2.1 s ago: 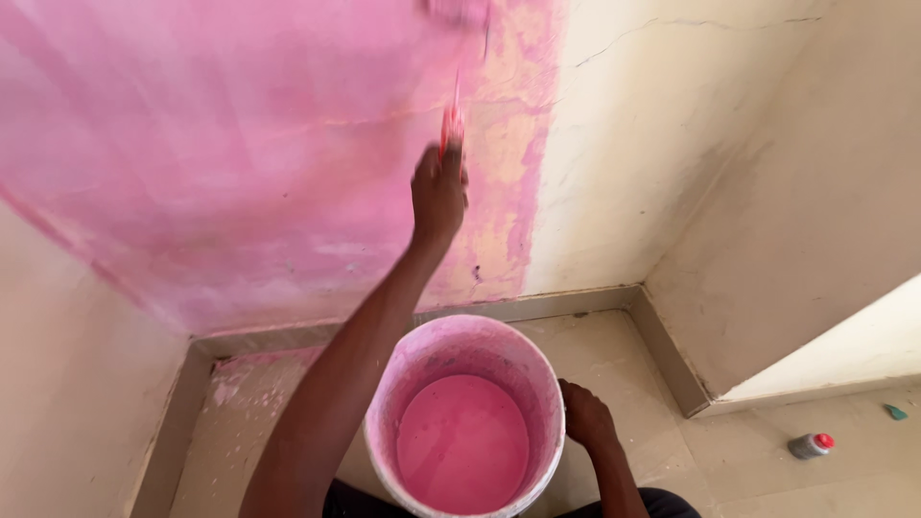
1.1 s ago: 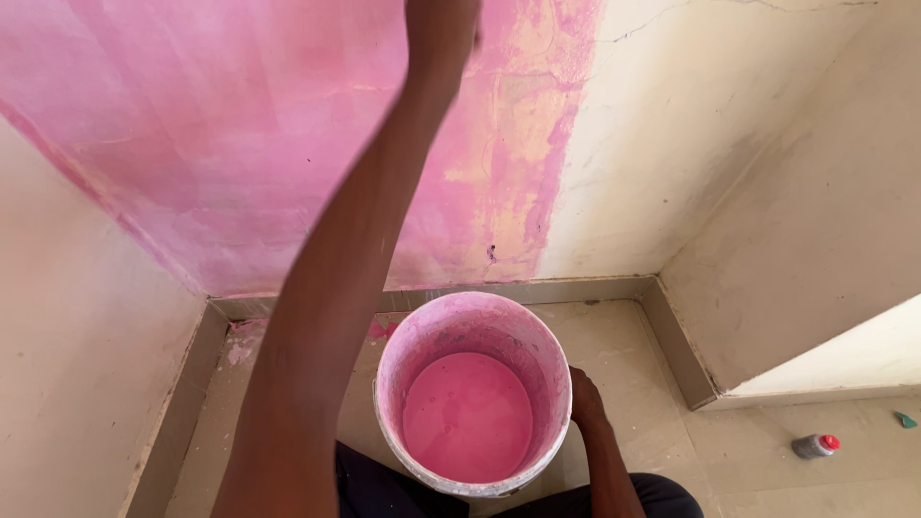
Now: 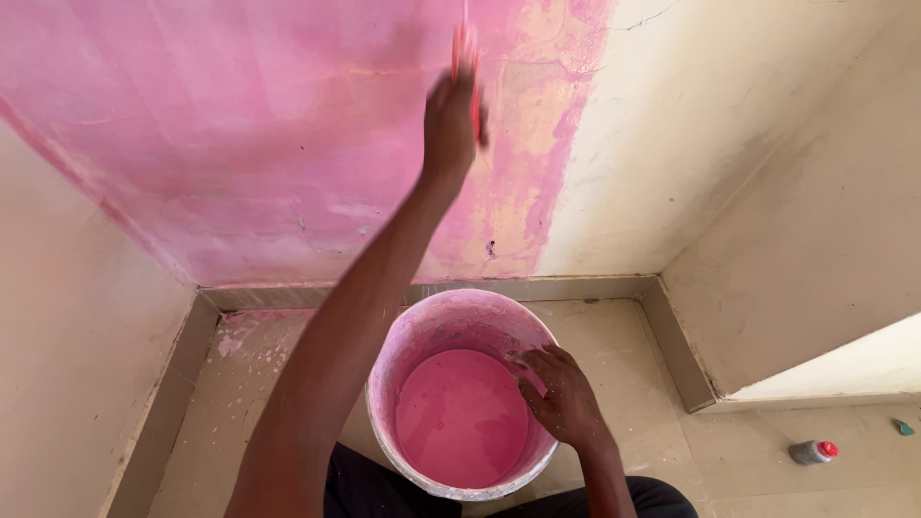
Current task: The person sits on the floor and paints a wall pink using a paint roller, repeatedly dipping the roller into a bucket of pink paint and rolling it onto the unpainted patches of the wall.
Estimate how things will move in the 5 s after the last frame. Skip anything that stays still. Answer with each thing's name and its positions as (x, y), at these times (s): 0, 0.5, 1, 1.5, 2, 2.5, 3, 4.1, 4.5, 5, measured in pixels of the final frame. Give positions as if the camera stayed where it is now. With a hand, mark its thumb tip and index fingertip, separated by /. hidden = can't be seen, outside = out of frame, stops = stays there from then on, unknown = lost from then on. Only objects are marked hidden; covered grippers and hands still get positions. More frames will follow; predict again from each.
small paint roller with red handle: (465, 43) (459, 158) (474, 96) (481, 136) (480, 119) (462, 214) (460, 222) (472, 200) (400, 195) (444, 194)
left hand: (465, 71)/(479, 98) (458, 190)/(467, 213) (471, 132)/(478, 161) (483, 172)/(487, 198) (480, 154)/(486, 181) (462, 233)/(470, 265) (460, 242)/(468, 269) (457, 223)/(435, 230) (389, 217)/(366, 228) (430, 216)/(408, 225)

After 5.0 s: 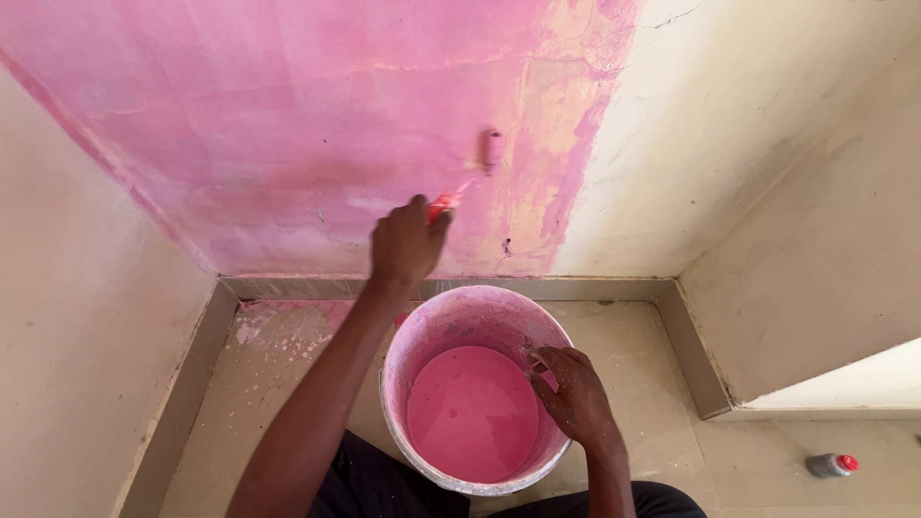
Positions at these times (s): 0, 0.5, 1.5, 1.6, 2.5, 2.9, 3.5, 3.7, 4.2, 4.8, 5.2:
small paint roller with red handle: (462, 190) (450, 188) (488, 187) (504, 188) (516, 187) (390, 198) (510, 194) (443, 198) (418, 203) (430, 206) (288, 207)
left hand: (447, 211)/(425, 220) (436, 214)/(416, 225) (472, 214)/(451, 220) (485, 213)/(464, 219) (498, 212)/(475, 220) (382, 223)/(361, 232) (492, 217)/(469, 225) (430, 219)/(407, 229) (407, 227)/(387, 235) (414, 232)/(394, 238) (276, 236)/(254, 246)

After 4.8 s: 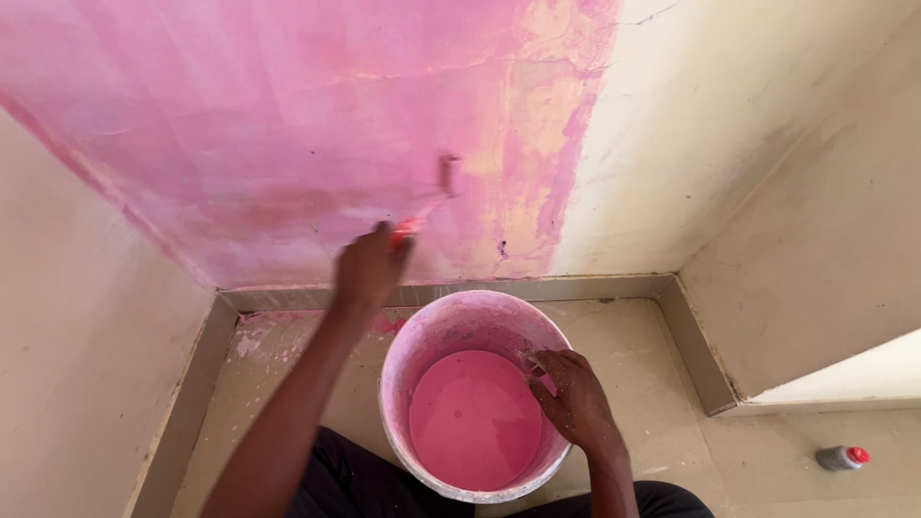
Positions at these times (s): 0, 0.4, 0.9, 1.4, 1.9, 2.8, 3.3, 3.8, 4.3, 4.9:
small paint roller with red handle: (424, 211) (282, 219) (178, 221) (130, 221) (391, 251) (254, 244) (191, 249) (439, 248) (473, 236) (503, 114)
left hand: (409, 239)/(390, 246) (271, 249)/(250, 259) (175, 250)/(150, 264) (146, 250)/(118, 267) (381, 277)/(366, 278) (248, 273)/(226, 282) (196, 275)/(174, 289) (425, 273)/(407, 275) (471, 260)/(478, 282) (496, 154)/(504, 176)

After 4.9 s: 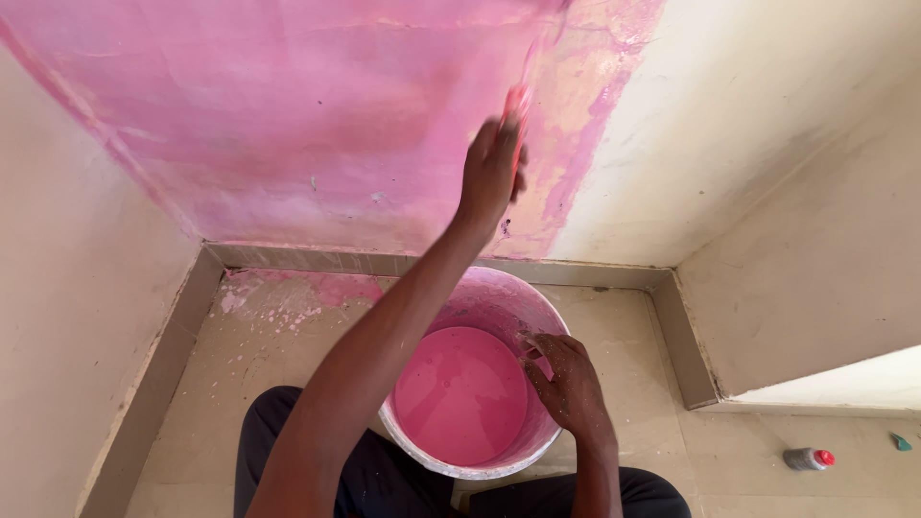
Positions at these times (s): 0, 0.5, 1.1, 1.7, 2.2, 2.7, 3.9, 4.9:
small paint roller with red handle: (524, 83) (492, 212) (541, 135) (556, 205) (629, 28) (577, 203) (610, 147) (639, 78)
white bucket of pink paint: (473, 373) (473, 374) (489, 372) (499, 370) (506, 370) (504, 371) (496, 371) (496, 373)
left hand: (512, 126)/(517, 151) (490, 233)/(499, 238) (499, 238)/(482, 249) (481, 259)/(463, 268) (480, 260)/(464, 271) (476, 257)/(464, 271) stops
right hand: (524, 364)/(523, 336) (524, 342)/(528, 309) (547, 196)/(574, 157) (555, 246)/(573, 219) (615, 93)/(649, 44) (577, 247)/(597, 218) (607, 198)/(629, 166) (618, 141)/(656, 106)

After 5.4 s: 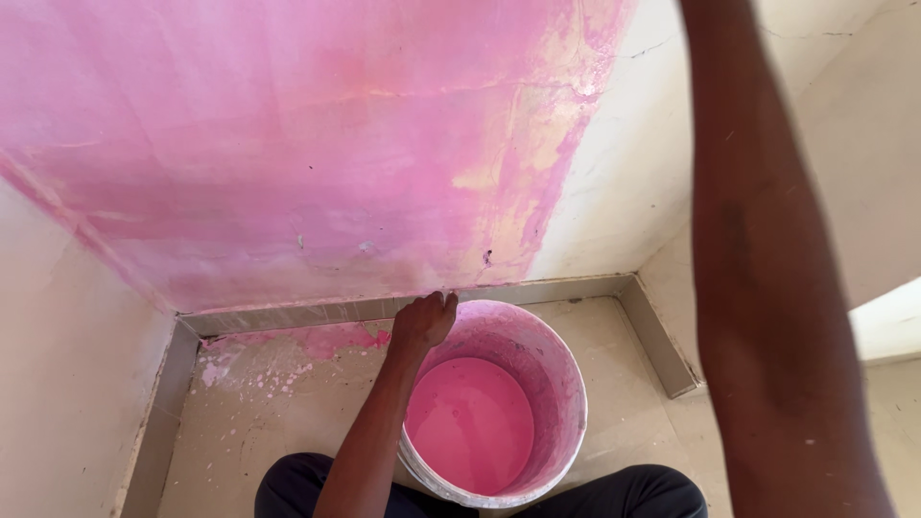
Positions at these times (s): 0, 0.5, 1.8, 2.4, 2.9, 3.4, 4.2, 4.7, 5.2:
small paint roller with red handle: hidden hidden (615, 5) (561, 204) (572, 130) (553, 225) (559, 245) (498, 396) (507, 382)

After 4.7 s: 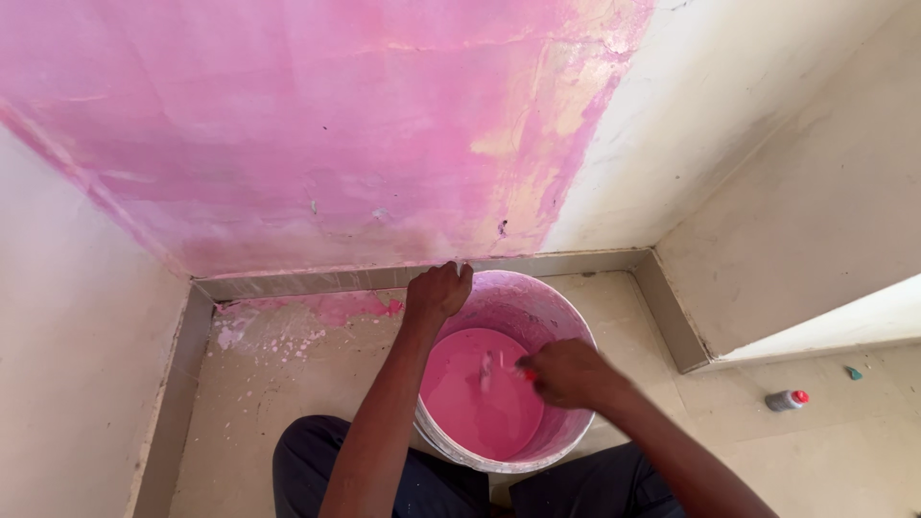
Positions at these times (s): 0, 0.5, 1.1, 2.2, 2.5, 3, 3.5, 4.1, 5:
small paint roller with red handle: (508, 367) (518, 353) (575, 344) (605, 106) (593, 128) (559, 218) (536, 235) (609, 107) (563, 95)
right hand: (543, 384)/(523, 370) (557, 373)/(536, 355) (609, 391)/(600, 358) (595, 162)/(618, 131) (588, 183)/(609, 153) (566, 246)/(578, 224) (549, 232)/(541, 241) (631, 157)/(608, 150) (565, 169)/(552, 151)

